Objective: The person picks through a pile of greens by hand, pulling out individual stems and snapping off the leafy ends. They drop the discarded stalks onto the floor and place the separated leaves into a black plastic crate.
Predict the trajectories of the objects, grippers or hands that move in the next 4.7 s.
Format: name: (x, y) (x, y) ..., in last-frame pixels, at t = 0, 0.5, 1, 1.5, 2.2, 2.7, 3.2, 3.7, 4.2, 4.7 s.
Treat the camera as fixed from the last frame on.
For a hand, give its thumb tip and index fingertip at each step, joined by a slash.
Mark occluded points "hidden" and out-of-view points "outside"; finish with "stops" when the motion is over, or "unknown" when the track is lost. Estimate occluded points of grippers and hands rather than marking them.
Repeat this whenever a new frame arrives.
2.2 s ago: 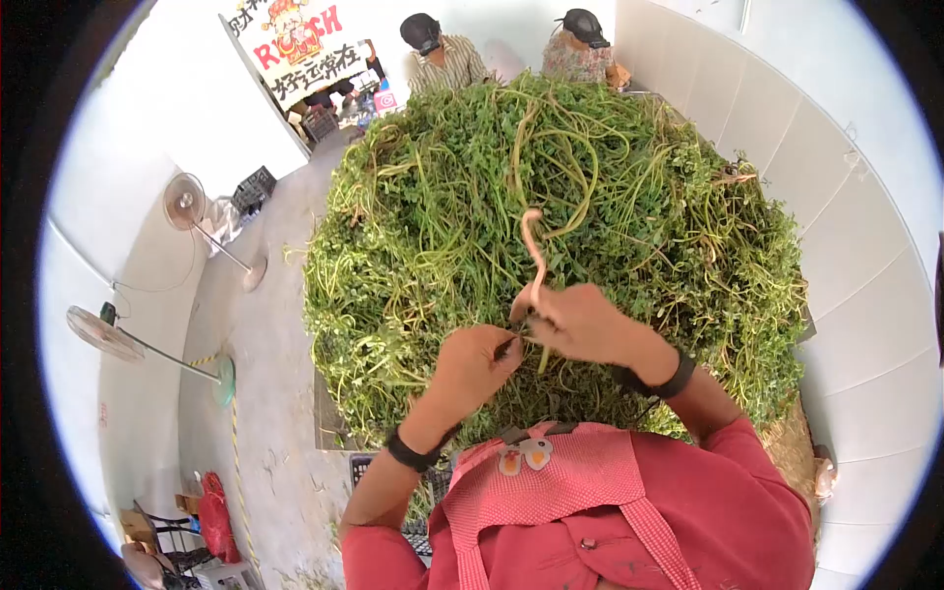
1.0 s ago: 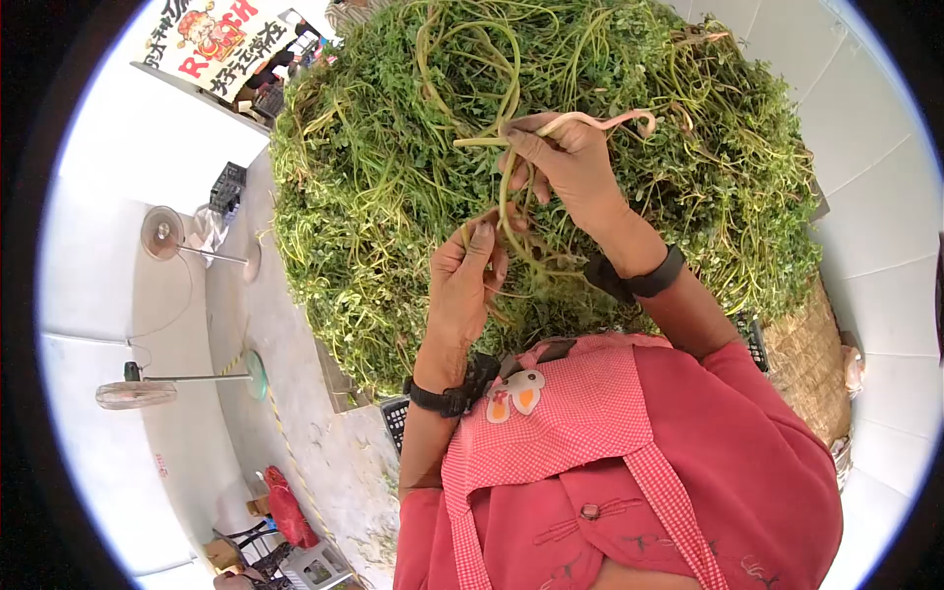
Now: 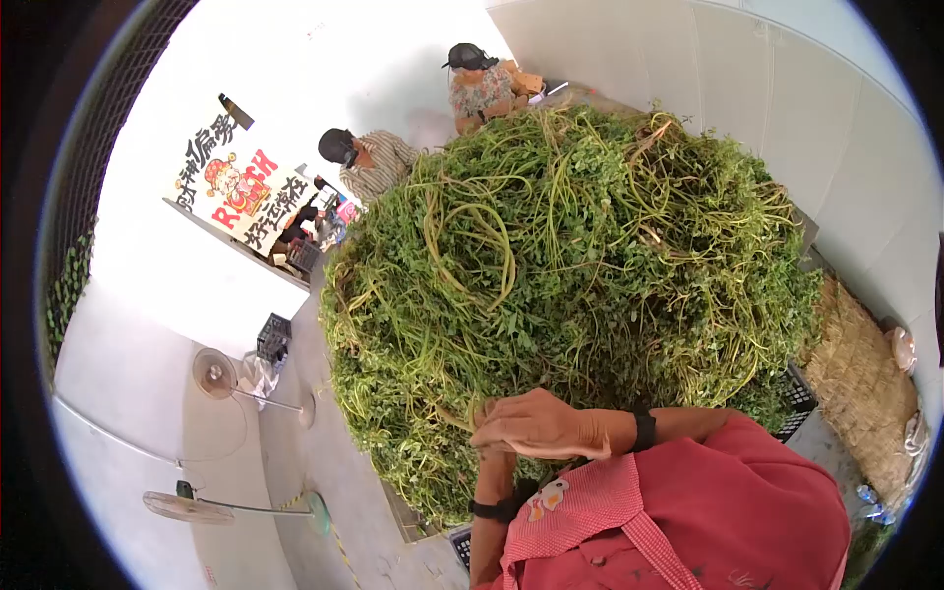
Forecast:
thick stalk with curled pink end: (538, 445) (538, 354) (545, 356) (538, 409) (546, 411) (720, 482) hidden hidden hidden hidden
bunch of thin leafy stems: (484, 419) (505, 405) (513, 406) (483, 429) (455, 456) (442, 455) (468, 470) (478, 458) (471, 491) (477, 487)
left hand: (495, 403)/(502, 397) (499, 393)/(513, 396) (526, 397)/(535, 399) (484, 412)/(490, 411) (379, 435)/(390, 435) (367, 446)/(377, 451) (383, 453)/(403, 461) (400, 456)/(427, 466) (414, 463)/(443, 440) (431, 456)/(459, 437)
right hand: (497, 442)/(478, 436) (508, 374)/(498, 368) (514, 374)/(504, 367) (507, 424)/(483, 409) (542, 408)/(529, 406) (696, 478)/(691, 486) (645, 445)/(646, 442) (552, 475)/(550, 470) (477, 503)/(464, 487) (464, 459)/(460, 451)

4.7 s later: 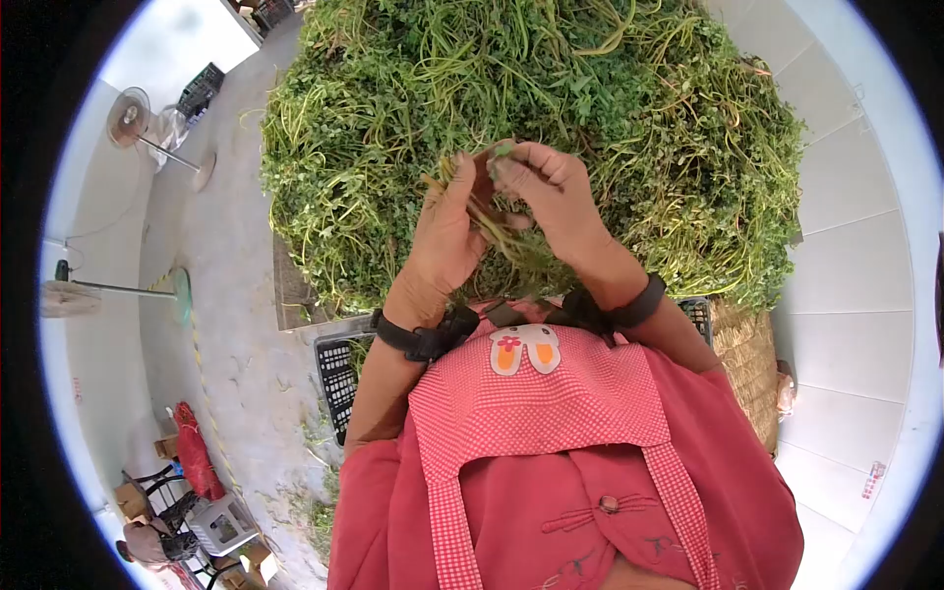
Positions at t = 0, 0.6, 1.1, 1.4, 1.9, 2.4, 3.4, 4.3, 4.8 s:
bunch of thin leafy stems: (494, 229) (444, 222) (483, 226) (497, 215) (507, 212) (505, 213) (503, 207) (495, 191) (486, 196)
handful of plucked green leaves: hidden hidden hidden hidden hidden (591, 158) (592, 174) (572, 214) (635, 184)
left hand: (460, 150)/(505, 146) (377, 124)/(425, 132) (446, 154)/(470, 184) (440, 147)/(475, 172) (480, 152)/(502, 173) (461, 156)/(489, 173) (455, 152)/(487, 167) (431, 133)/(462, 139) (415, 138)/(451, 131)
right hand: (499, 177)/(491, 168) (459, 225)/(453, 211) (502, 206)/(499, 209) (536, 197)/(532, 188) (526, 221)/(522, 202) (609, 154)/(599, 161) (568, 166)/(561, 164) (552, 209)/(550, 205) (628, 142)/(611, 147)

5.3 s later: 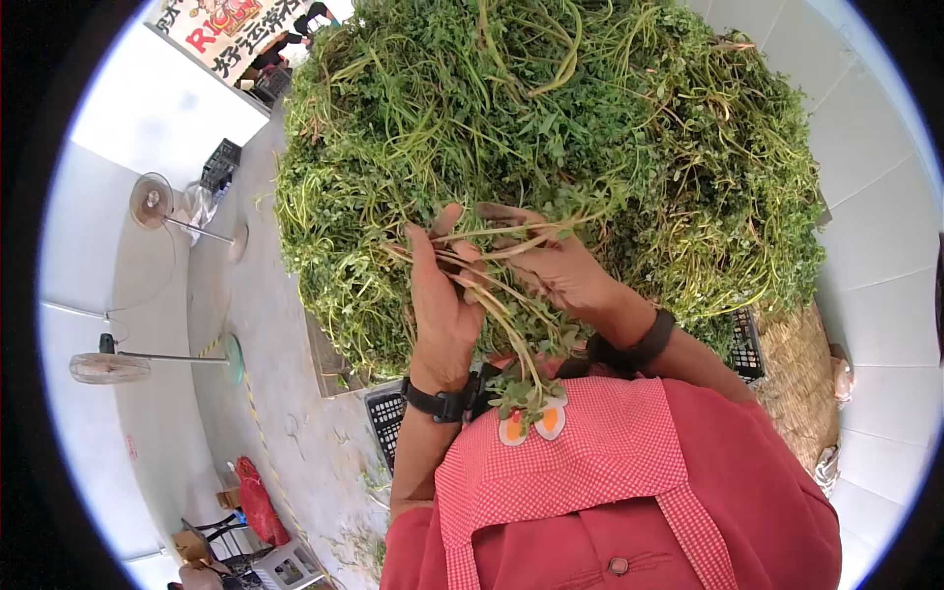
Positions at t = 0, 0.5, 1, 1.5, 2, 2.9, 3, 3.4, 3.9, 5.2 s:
bunch of thin leafy stems: (479, 268) (471, 263) (484, 267) (491, 272) (455, 290) (474, 290) (456, 291) (465, 283) (467, 288) (474, 272)
handful of plucked green leaves: (580, 245) (560, 254) (567, 257) (574, 259) (600, 227) (621, 196) (623, 193) (583, 223) (569, 243) (562, 227)
left hand: (407, 229)/(451, 212) (388, 225)/(435, 214) (415, 226)/(454, 222) (424, 231)/(462, 231) (373, 246)/(416, 233) (384, 241)/(425, 231) (368, 245)/(410, 233) (375, 240)/(418, 218) (409, 225)/(456, 229) (397, 238)/(437, 230)
right hand: (503, 248)/(485, 224) (530, 236)/(513, 231) (533, 220)/(525, 244) (548, 229)/(537, 247) (586, 200)/(567, 201) (578, 225)/(579, 229) (618, 177)/(611, 189) (556, 222)/(542, 228) (539, 229)/(531, 240) (543, 234)/(541, 237)

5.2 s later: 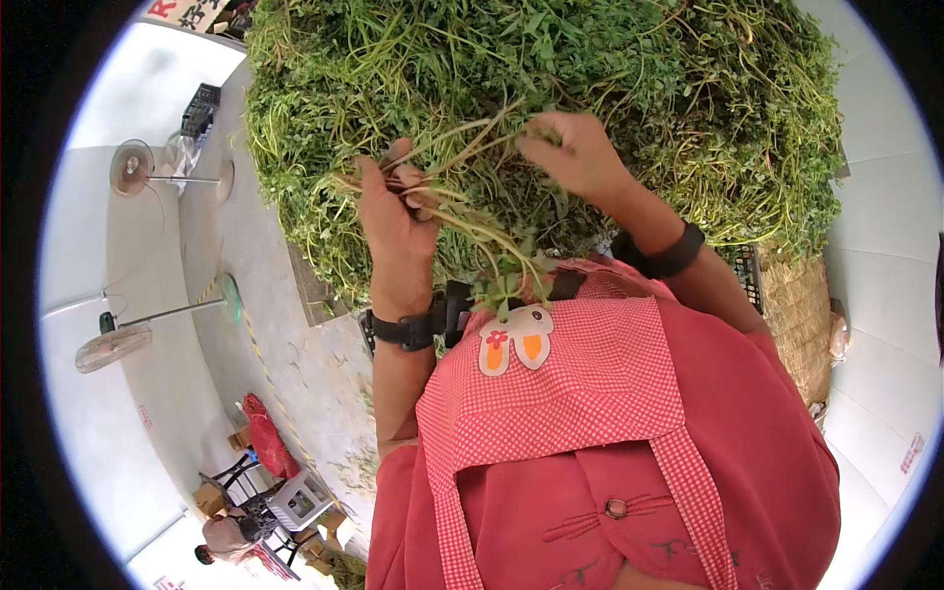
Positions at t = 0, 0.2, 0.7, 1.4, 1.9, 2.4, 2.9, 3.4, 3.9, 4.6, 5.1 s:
bunch of thin leafy stems: (445, 189) (440, 189) (463, 185) (464, 184) (464, 203) (482, 201) (458, 198) (465, 201) (466, 203) (473, 193) (468, 187)
handful of plucked green leaves: (549, 137) (587, 129) (576, 146) (559, 170) (545, 176) (557, 235) (577, 213) (572, 243) (570, 239) (553, 205) (532, 230)
left hand: (358, 159)/(403, 145) (353, 155)/(403, 137) (381, 145)/(428, 134) (380, 148)/(423, 140) (380, 163)/(424, 150) (393, 154)/(444, 143) (364, 161)/(409, 141) (384, 159)/(425, 137) (368, 161)/(411, 139) (384, 153)/(429, 145) (395, 154)/(435, 146)
right hand: (525, 145)/(524, 148) (570, 101)/(561, 116) (471, 201)/(466, 165) (526, 187)/(525, 180) (519, 192)/(521, 188) (502, 197)/(495, 195) (549, 187)/(539, 194) (517, 227)/(493, 220) (520, 203)/(508, 214) (527, 175)/(525, 187) (494, 216)/(491, 219)

